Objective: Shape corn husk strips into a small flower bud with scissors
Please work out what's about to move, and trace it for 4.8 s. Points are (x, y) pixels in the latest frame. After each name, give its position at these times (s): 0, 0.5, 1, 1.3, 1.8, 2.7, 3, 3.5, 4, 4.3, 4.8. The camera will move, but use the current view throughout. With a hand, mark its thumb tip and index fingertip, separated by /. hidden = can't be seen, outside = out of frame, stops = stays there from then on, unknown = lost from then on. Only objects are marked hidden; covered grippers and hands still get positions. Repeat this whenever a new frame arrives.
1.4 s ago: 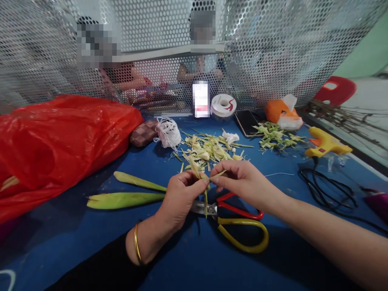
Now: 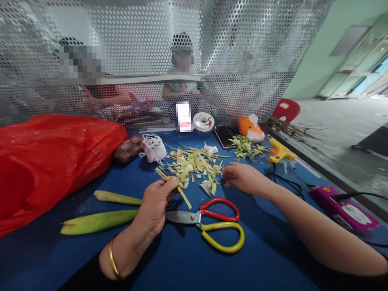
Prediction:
folded corn husk strip bundle: (176, 185) (178, 188) (183, 189) (180, 189) (194, 202) (180, 184) (180, 184) (183, 183) (182, 182) (181, 184) (189, 194)
thin pale thread: (222, 177) (208, 177) (188, 184) (191, 184) hidden hidden hidden hidden hidden hidden hidden
left hand: (181, 180)/(180, 183) (183, 182)/(185, 184) (187, 184)/(189, 191) (185, 181)/(184, 187) (203, 202)/(199, 206) (185, 183)/(185, 185) (188, 183)/(189, 186) (189, 186)/(189, 185) (184, 182)/(181, 181) (184, 182)/(182, 181) (194, 196)/(193, 193)
right hand: (228, 182)/(226, 182) (210, 182)/(214, 184) (194, 183)/(196, 187) (200, 183)/(200, 188) (195, 186)/(196, 191) (194, 189)/(186, 192) (191, 186)/(185, 191) (192, 181)/(190, 189) (194, 179)/(191, 184) (192, 185)/(192, 191) (193, 181)/(195, 186)

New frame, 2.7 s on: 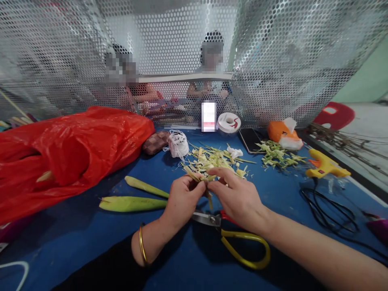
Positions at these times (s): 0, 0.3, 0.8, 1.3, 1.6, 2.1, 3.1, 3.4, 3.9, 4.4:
folded corn husk strip bundle: (204, 181) (205, 181) (208, 181) (207, 180) (206, 182) (213, 193) (205, 181) (209, 187) (212, 189) (216, 192)
left hand: (210, 181)/(209, 184) (214, 181)/(213, 185) (215, 185)/(214, 184) (210, 180)/(206, 178) (209, 179)/(206, 178) (219, 196)/(217, 193) (211, 181)/(208, 180) (215, 188)/(213, 186) (217, 194)/(221, 191) (215, 194)/(221, 192)
right hand: (218, 189)/(209, 190) (216, 185)/(209, 189) (218, 180)/(215, 188) (220, 179)/(215, 183) (217, 185)/(215, 191) (218, 180)/(220, 186) (218, 185)/(210, 187) (219, 183)/(214, 188) (220, 181)/(219, 185) (216, 182)/(220, 188)

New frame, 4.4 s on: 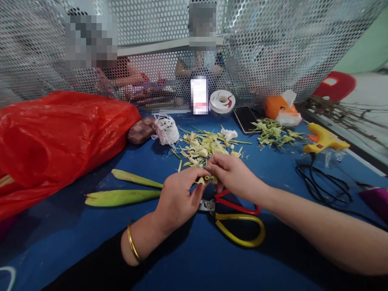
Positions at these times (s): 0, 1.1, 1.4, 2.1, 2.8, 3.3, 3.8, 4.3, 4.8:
folded corn husk strip bundle: (207, 179) (192, 171) (198, 173) (201, 171) (197, 169) (204, 174) (193, 169) (197, 171) (205, 176)
thin pale thread: hidden hidden hidden hidden hidden hidden (200, 188) (204, 178) (208, 169)
left hand: (205, 181)/(213, 178) (197, 167)/(195, 167) (203, 178)/(205, 178) (200, 174)/(203, 173) (201, 175)/(203, 174) (203, 178)/(206, 177) (195, 168)/(196, 167) (202, 180)/(207, 183) (209, 180)/(208, 178)
right hand: (207, 168)/(212, 174) (204, 173)/(200, 178) (209, 166)/(206, 171) (202, 174)/(206, 175) (209, 168)/(204, 174) (203, 169)/(208, 174) (201, 177)/(201, 185) (206, 173)/(207, 180) (205, 162)/(211, 168)

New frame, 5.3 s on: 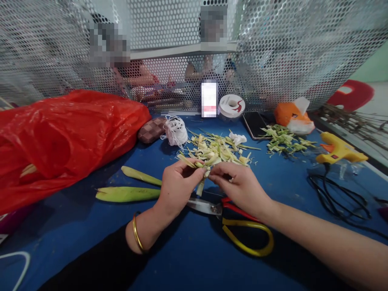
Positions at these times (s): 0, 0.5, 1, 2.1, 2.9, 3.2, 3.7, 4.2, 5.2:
folded corn husk strip bundle: (204, 169) (206, 174) (214, 175) (207, 173) (215, 187) (219, 188) (221, 194) (219, 211) (193, 188)
thin pale thread: (217, 181) (216, 193) hidden (213, 183) hidden hidden hidden hidden hidden
left hand: (206, 170)/(205, 166) (210, 180)/(214, 178) (217, 178)/(216, 175) (212, 175)/(212, 174) (222, 181)/(220, 188) (227, 194)/(220, 183) (229, 198)/(218, 187) (224, 201)/(215, 202) (191, 188)/(192, 182)
right hand: (211, 177)/(210, 183) (217, 177)/(214, 187) (215, 171)/(217, 175) (214, 174)/(220, 183) (222, 167)/(221, 173) (222, 170)/(218, 171) (220, 172)/(220, 177) (213, 183)/(215, 189) (207, 191)/(214, 201)

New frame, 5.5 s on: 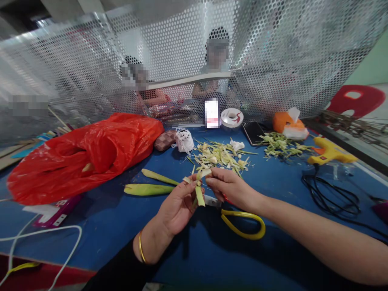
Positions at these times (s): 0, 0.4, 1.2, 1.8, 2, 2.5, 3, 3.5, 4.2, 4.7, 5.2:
folded corn husk strip bundle: (198, 184) (199, 185) (205, 195) (189, 223) (190, 230) (189, 236) (191, 232) (191, 232) (191, 232) (190, 237) (189, 239)
left hand: (196, 183)/(195, 177) (201, 183)/(195, 176) (195, 191)/(194, 181) (195, 222)/(194, 212) (191, 228)/(191, 219) (184, 236)/(184, 222) (191, 231)/(186, 235) (191, 236)/(186, 240) (187, 223)/(188, 229) (192, 221)/(190, 227) (197, 216)/(193, 225)
right hand: (204, 181)/(211, 187) (202, 182)/(206, 186) (200, 188)/(209, 191) (190, 211)/(198, 216) (199, 225)/(197, 227) (201, 225)/(200, 230) (201, 224)/(200, 228) (202, 224)/(202, 229) (202, 224)/(200, 229) (200, 223)/(202, 229) (204, 221)/(205, 228)

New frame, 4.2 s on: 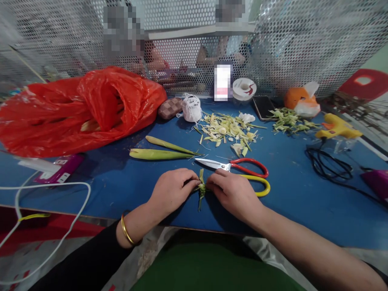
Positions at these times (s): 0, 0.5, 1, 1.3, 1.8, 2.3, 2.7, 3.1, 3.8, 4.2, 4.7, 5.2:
folded corn husk strip bundle: (202, 188) (202, 191) (202, 192) (201, 194) (203, 199) (203, 199) (203, 199) (203, 199) (203, 199) (202, 195) (202, 194) (204, 197)
left hand: (198, 181)/(198, 186) (204, 178)/(201, 184) (208, 175)/(204, 183) (208, 179)/(208, 185) (209, 187)/(207, 188) (209, 185)/(207, 185) (211, 191)/(208, 185) (214, 182)/(207, 184) (213, 185)/(204, 183) (211, 188)/(202, 182) (202, 185)/(202, 183) (198, 185)/(202, 186)

